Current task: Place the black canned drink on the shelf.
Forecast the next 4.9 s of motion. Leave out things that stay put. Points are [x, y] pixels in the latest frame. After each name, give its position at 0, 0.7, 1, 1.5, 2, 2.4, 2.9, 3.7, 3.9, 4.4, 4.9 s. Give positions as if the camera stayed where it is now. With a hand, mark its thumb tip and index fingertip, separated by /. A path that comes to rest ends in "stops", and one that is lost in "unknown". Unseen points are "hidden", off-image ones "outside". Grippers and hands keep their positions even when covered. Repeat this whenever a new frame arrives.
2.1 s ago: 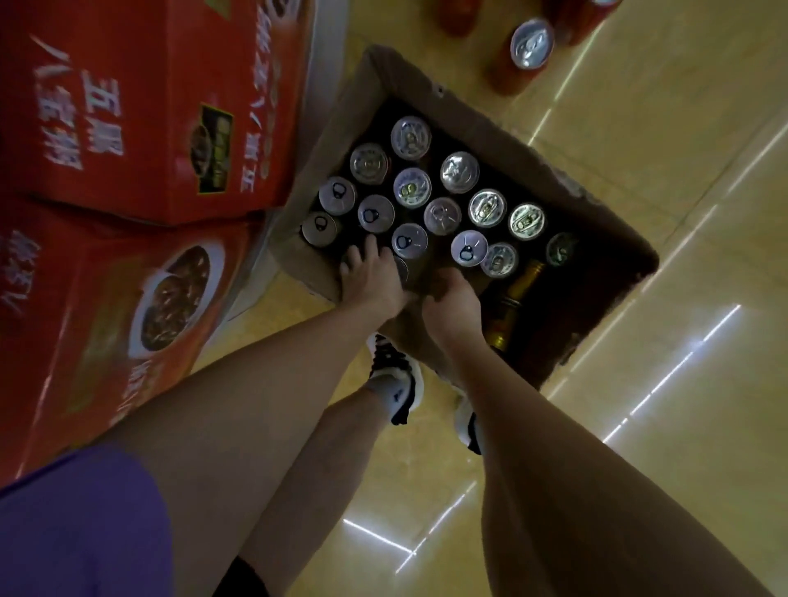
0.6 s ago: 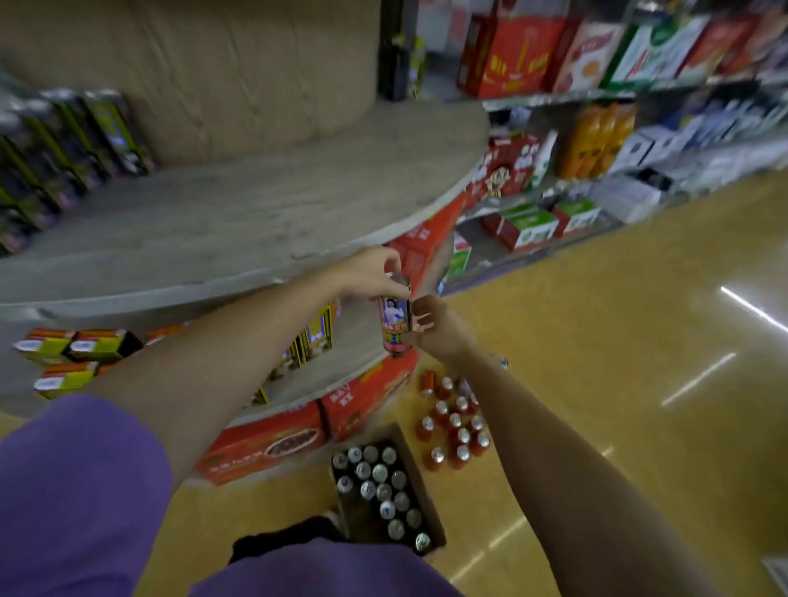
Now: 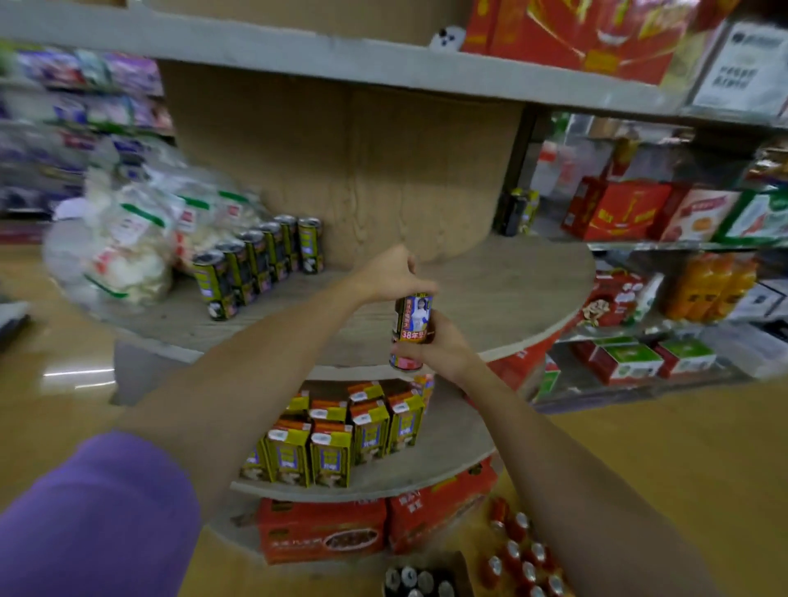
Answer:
black and yellow drink can: [412, 330] [301, 303] [305, 285] [312, 276] [312, 267] [311, 264] [304, 260] [298, 263] [297, 251] stops
left hand: [437, 289]/[407, 292] [305, 266]/[280, 260] [287, 261]/[303, 253] [291, 251]/[301, 241] [298, 238]/[301, 234] [294, 237]/[298, 232] [289, 234]/[295, 231] [292, 228]/[296, 233] [327, 244]/[324, 248] [431, 341]/[426, 342] [478, 471]/[475, 475]
right hand: [390, 353]/[406, 328] [275, 318]/[297, 290] [277, 308]/[300, 293] [292, 287]/[312, 279] [299, 276]/[309, 265] [291, 272]/[310, 264] [311, 269]/[316, 266] [313, 271]/[319, 266] [339, 284]/[346, 280] [444, 366]/[440, 363] [517, 502]/[518, 506]

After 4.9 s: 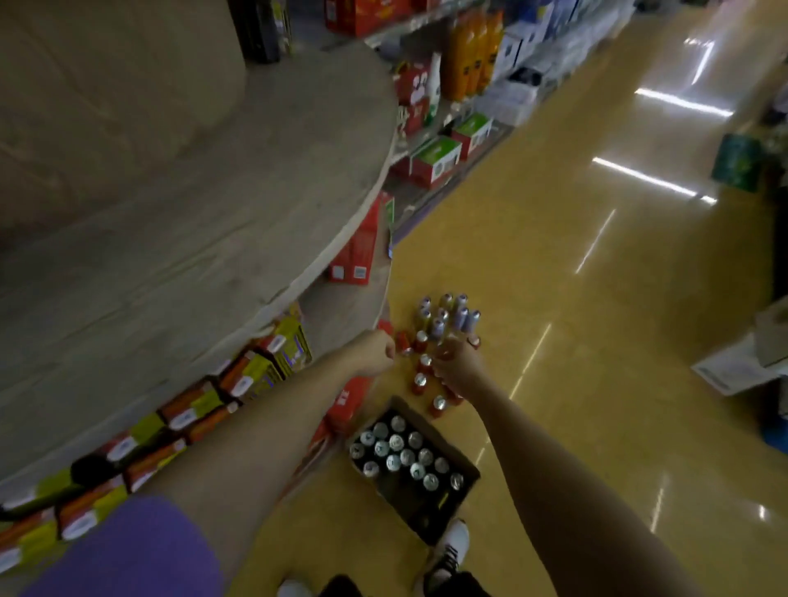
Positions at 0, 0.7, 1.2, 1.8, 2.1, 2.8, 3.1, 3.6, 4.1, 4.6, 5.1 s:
black and yellow drink can: [393, 463] [393, 463] [393, 461] [394, 470] [402, 450] [422, 323] [393, 257] [184, 245] outside outside outside
left hand: [389, 362]/[388, 368] [399, 462]/[399, 465] [384, 466]/[383, 465] [379, 462]/[381, 460] [380, 451]/[382, 451] [412, 337]/[403, 317] [409, 267]/[400, 241] [200, 236]/[162, 202] outside outside outside
right hand: [434, 363]/[436, 365] [431, 472]/[428, 469] [397, 467]/[402, 455] [389, 475]/[397, 467] [399, 457]/[404, 446] [421, 313]/[420, 296] [374, 217]/[399, 208] [229, 183]/[233, 199] outside outside outside

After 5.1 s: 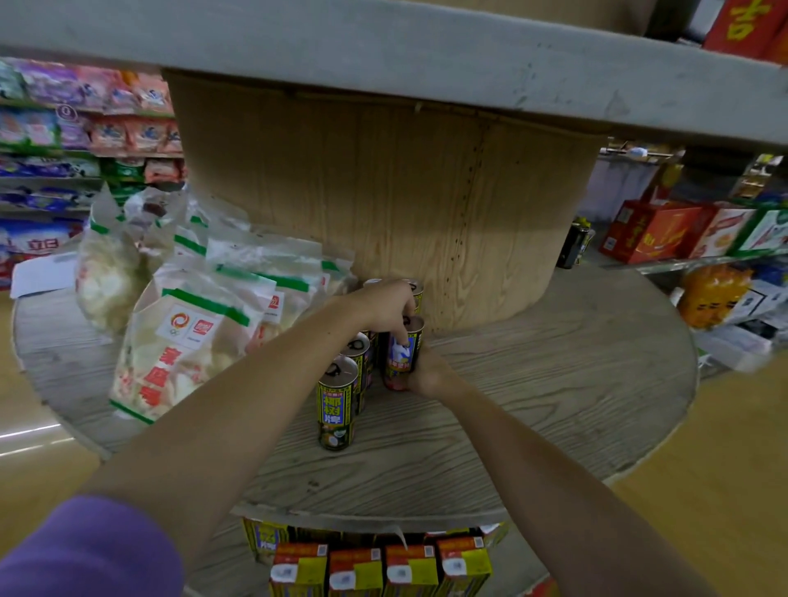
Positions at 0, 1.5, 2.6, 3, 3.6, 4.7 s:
left hand: [408, 347]/[395, 326] [408, 350]/[413, 333] [584, 402]/[576, 400] [773, 532]/[767, 536] outside outside
right hand: [381, 387]/[394, 353] [396, 391]/[410, 368] [602, 427]/[610, 433] [782, 571]/[785, 572] outside outside

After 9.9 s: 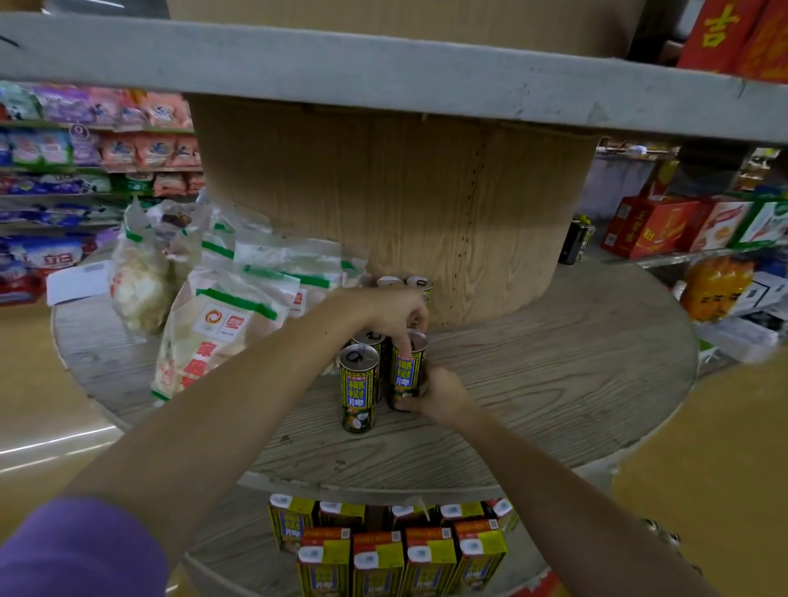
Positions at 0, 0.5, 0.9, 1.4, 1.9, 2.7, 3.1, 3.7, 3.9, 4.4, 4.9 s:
black and yellow drink can: outside outside outside outside outside outside outside outside outside outside [730, 562]
left hand: [410, 360]/[419, 335] [405, 348]/[412, 327] [432, 345]/[427, 326] [588, 399]/[577, 395] [767, 557]/[756, 554] outside outside outside outside outside outside/[699, 548]
right hand: [398, 409]/[410, 378] [385, 398]/[405, 372] [409, 392]/[420, 376] [621, 429]/[616, 432] outside outside outside outside outside outside [744, 548]/[738, 536]

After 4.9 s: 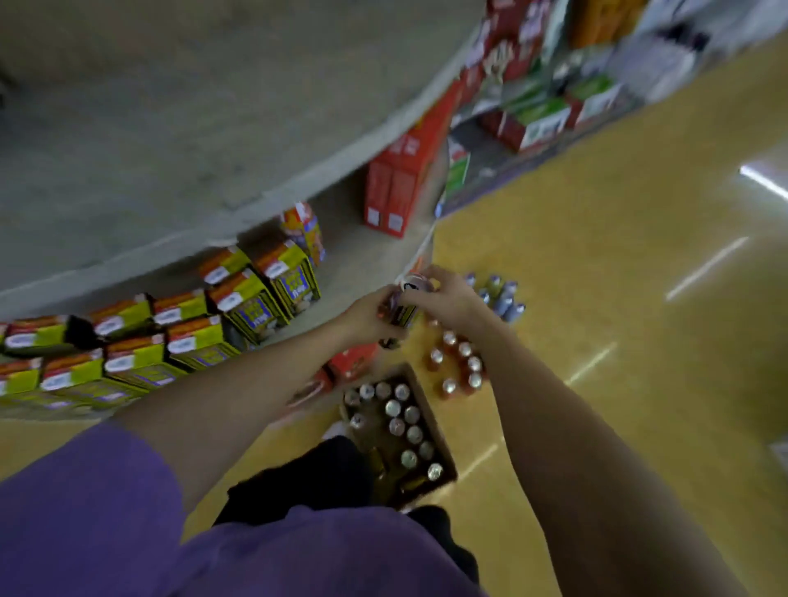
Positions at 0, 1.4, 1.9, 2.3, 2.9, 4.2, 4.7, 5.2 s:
black and yellow drink can: [401, 310] outside outside outside outside outside hidden hidden
left hand: [404, 340]/[399, 301] outside outside outside outside [233, 254]/[232, 261] [380, 354]/[380, 355] [373, 403]/[373, 405]
right hand: [398, 296]/[412, 285] outside outside outside outside [264, 276]/[258, 272] [427, 376]/[424, 376] [412, 428]/[406, 425]

